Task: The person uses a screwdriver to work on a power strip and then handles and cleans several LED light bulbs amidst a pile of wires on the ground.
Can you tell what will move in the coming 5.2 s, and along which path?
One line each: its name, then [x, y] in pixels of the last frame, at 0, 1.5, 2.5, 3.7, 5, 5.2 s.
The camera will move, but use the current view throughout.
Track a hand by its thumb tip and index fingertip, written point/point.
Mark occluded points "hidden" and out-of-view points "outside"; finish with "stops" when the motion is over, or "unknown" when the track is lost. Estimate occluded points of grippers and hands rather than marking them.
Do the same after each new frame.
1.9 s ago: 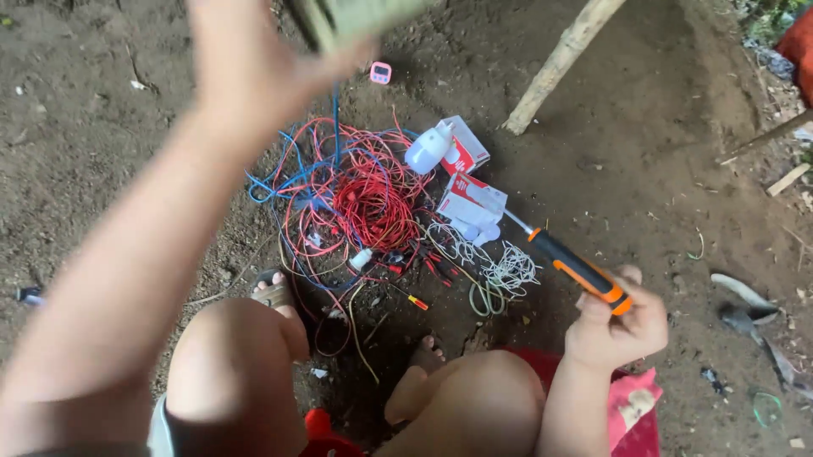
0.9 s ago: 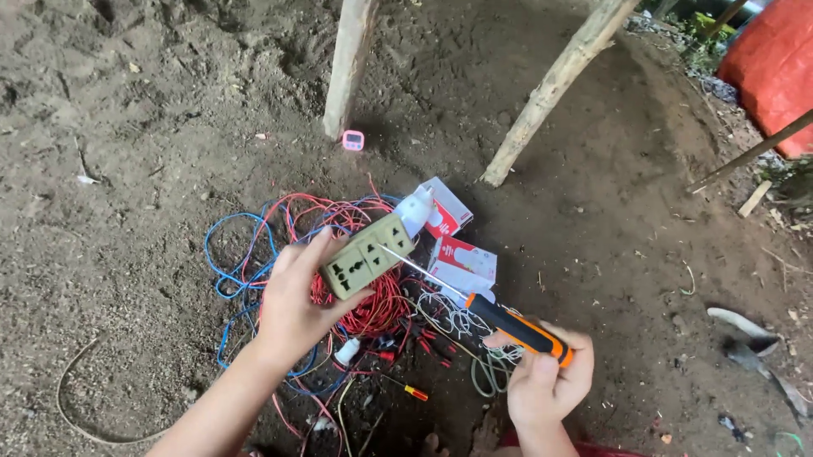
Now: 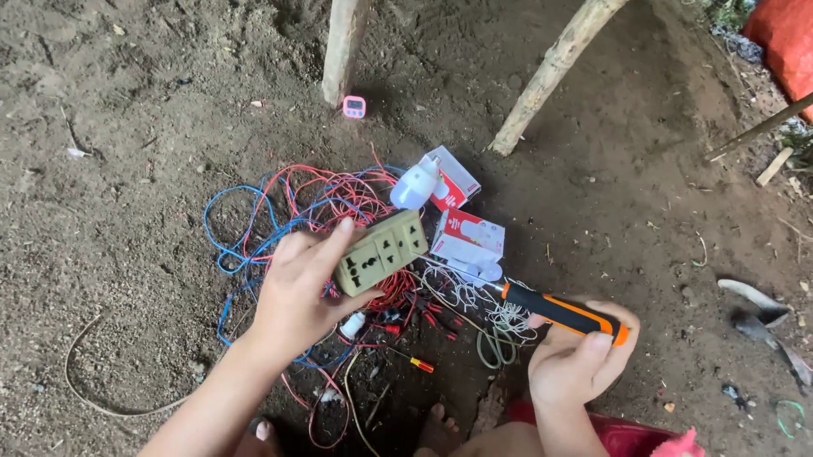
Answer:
beige power strip: [380, 251] [380, 277] [376, 272] [379, 273] [370, 269] [373, 267]
orange and black screwdriver: [533, 301] [475, 368] [472, 350] [471, 342] [463, 333] [466, 331]
left hand: [373, 294]/[350, 217] [373, 310]/[375, 250] [364, 301]/[385, 253] [365, 307]/[385, 252] [365, 299]/[383, 252] [364, 298]/[385, 250]
right hand: [604, 334]/[596, 308] [455, 371]/[467, 350] [456, 359]/[465, 338] [457, 356]/[465, 329] [452, 344]/[458, 325] [453, 342]/[460, 323]

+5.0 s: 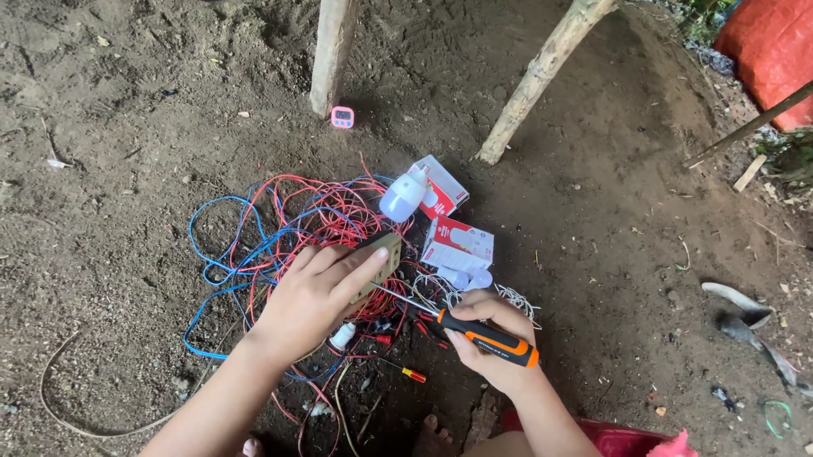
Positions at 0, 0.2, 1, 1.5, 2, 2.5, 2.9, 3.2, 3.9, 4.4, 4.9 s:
orange and black screwdriver: [462, 326] [466, 325] [463, 325] [463, 321] [474, 306] [465, 318] [456, 321] [453, 318] [444, 315] [448, 305] [449, 306]
left hand: [365, 295]/[384, 248] [365, 295]/[385, 246] [365, 298]/[382, 249] [364, 295]/[383, 249] [367, 290]/[382, 235] [367, 284]/[356, 220] [367, 283]/[360, 225] [364, 282]/[366, 233] [359, 278]/[363, 229] stops
right hand: [452, 337]/[458, 318] [453, 336]/[460, 316] [455, 336]/[459, 316] [454, 334]/[459, 314] [476, 308]/[469, 299] [463, 323]/[459, 309] [450, 332]/[450, 312] [447, 333]/[448, 307] [439, 320]/[440, 306] [448, 309]/[444, 300] [448, 308]/[445, 299]

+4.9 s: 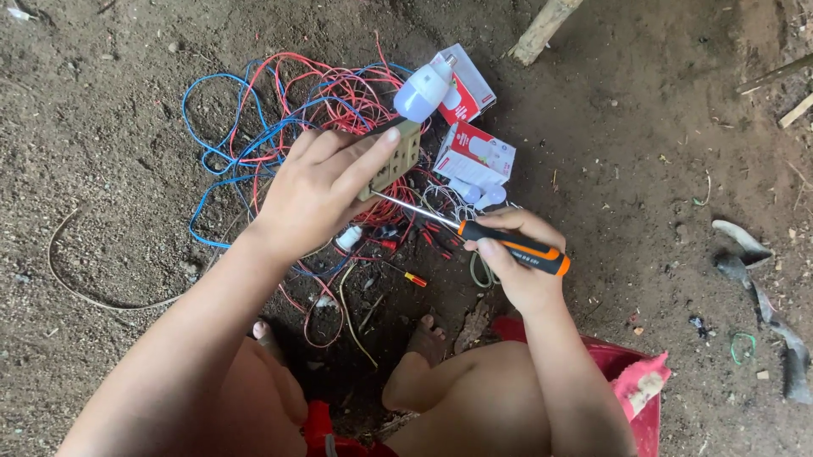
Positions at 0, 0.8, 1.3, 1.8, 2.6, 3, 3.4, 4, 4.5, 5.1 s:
beige power strip: [387, 159] [393, 160] [396, 163] [396, 169] [392, 169] [389, 166] [392, 167] [394, 169] [398, 172] [400, 172]
orange and black screwdriver: [483, 235] [519, 219] [502, 218] [506, 210] [512, 214] [515, 220] [507, 219] stops
left hand: [379, 186]/[400, 128] [385, 186]/[383, 113] [385, 191]/[387, 124] [386, 196]/[399, 134] [385, 196]/[394, 134] [382, 191]/[380, 123] [383, 192]/[384, 124] [388, 196]/[393, 135] [390, 200]/[405, 141] [393, 201]/[406, 141]
right hand: [482, 237]/[477, 226] [523, 228]/[524, 213] [503, 226]/[511, 208] [518, 212]/[508, 205] [527, 212]/[515, 207] [528, 216]/[515, 214] [518, 219]/[508, 213] [512, 219]/[507, 211] [509, 218]/[507, 209] [502, 222]/[504, 216]

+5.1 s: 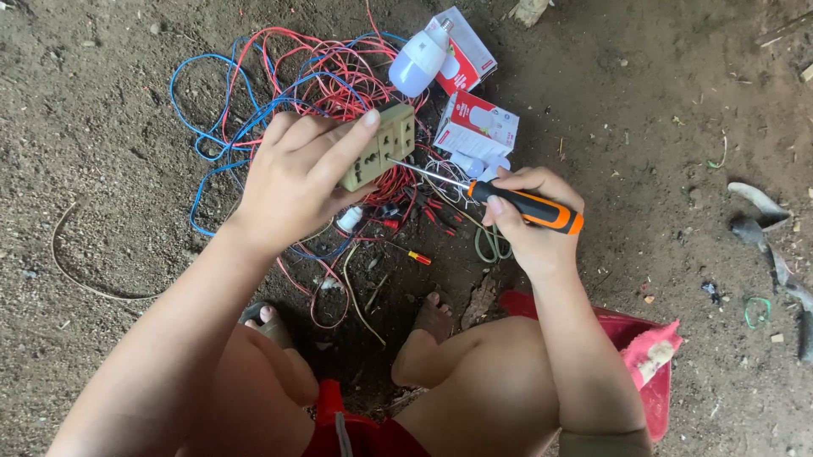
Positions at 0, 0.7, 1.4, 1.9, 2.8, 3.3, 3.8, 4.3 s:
orange and black screwdriver: [494, 194] [512, 184] [511, 179] [514, 177] [515, 175] [517, 182] [508, 188] [537, 190]
left hand: [375, 178]/[379, 110] [363, 167]/[357, 93] [359, 178]/[346, 103] [361, 184]/[356, 113] [362, 186]/[359, 119] [358, 177]/[352, 110] [361, 180]/[354, 114] [359, 187]/[340, 111]
right hand: [495, 196]/[497, 190] [521, 184]/[520, 178] [512, 191]/[521, 174] [544, 183]/[519, 168] [545, 175]/[523, 168] [541, 179]/[523, 175] [516, 199]/[516, 177] [566, 188]/[554, 189]

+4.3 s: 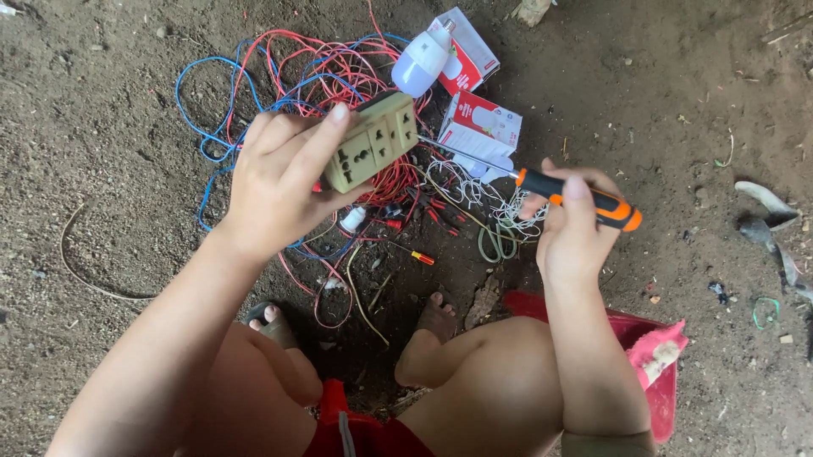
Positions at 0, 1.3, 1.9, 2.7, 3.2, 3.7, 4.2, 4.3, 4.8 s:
beige power strip: [370, 142] [417, 215] [405, 217] [360, 173] [355, 161] [363, 160] [369, 153] [369, 150] [364, 144]
orange and black screwdriver: [541, 185] [524, 153] [515, 184] [526, 276] [500, 265] [504, 261] [490, 256] [484, 258] [471, 240]
left hand: [364, 183]/[345, 106] [389, 268]/[339, 143] [403, 238]/[410, 176] [357, 206]/[352, 143] [366, 180]/[345, 131] [373, 177]/[350, 129] [378, 166]/[353, 124] [375, 164]/[352, 119] [367, 166]/[342, 113]
right hand: [570, 183]/[558, 183] [458, 263]/[521, 190] [435, 257]/[499, 220] [525, 354]/[531, 278] [507, 310]/[505, 243] [503, 308]/[505, 245] [474, 284]/[489, 234] [465, 279]/[485, 232] [450, 248]/[471, 213]

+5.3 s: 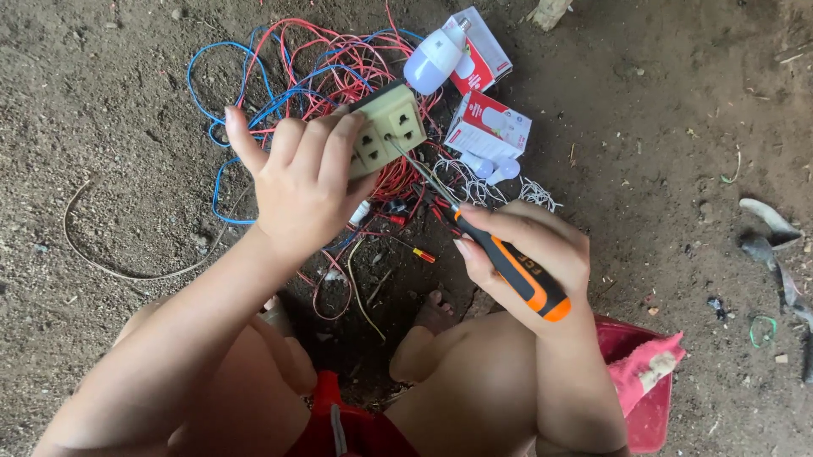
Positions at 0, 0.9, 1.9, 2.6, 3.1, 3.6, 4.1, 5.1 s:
beige power strip: [370, 138] [378, 145] [372, 147] [354, 150] [352, 144] [354, 148] [358, 148] [361, 153]
orange and black screwdriver: [480, 235] [508, 178] [480, 206] [451, 192] [449, 193] [446, 193] [468, 177] [471, 187]
left hand: [371, 164]/[351, 108] [385, 165]/[366, 116] [366, 157]/[364, 125] [342, 147]/[351, 131] [340, 141]/[347, 128] [336, 151]/[344, 126] [346, 144]/[354, 130] [355, 165]/[353, 130]
right hand: [464, 241]/[472, 210] [482, 193]/[537, 127] [484, 213]/[512, 218] [468, 213]/[468, 189] [471, 196]/[467, 228] [471, 220]/[479, 190] [491, 189]/[503, 199] [501, 200]/[508, 207]

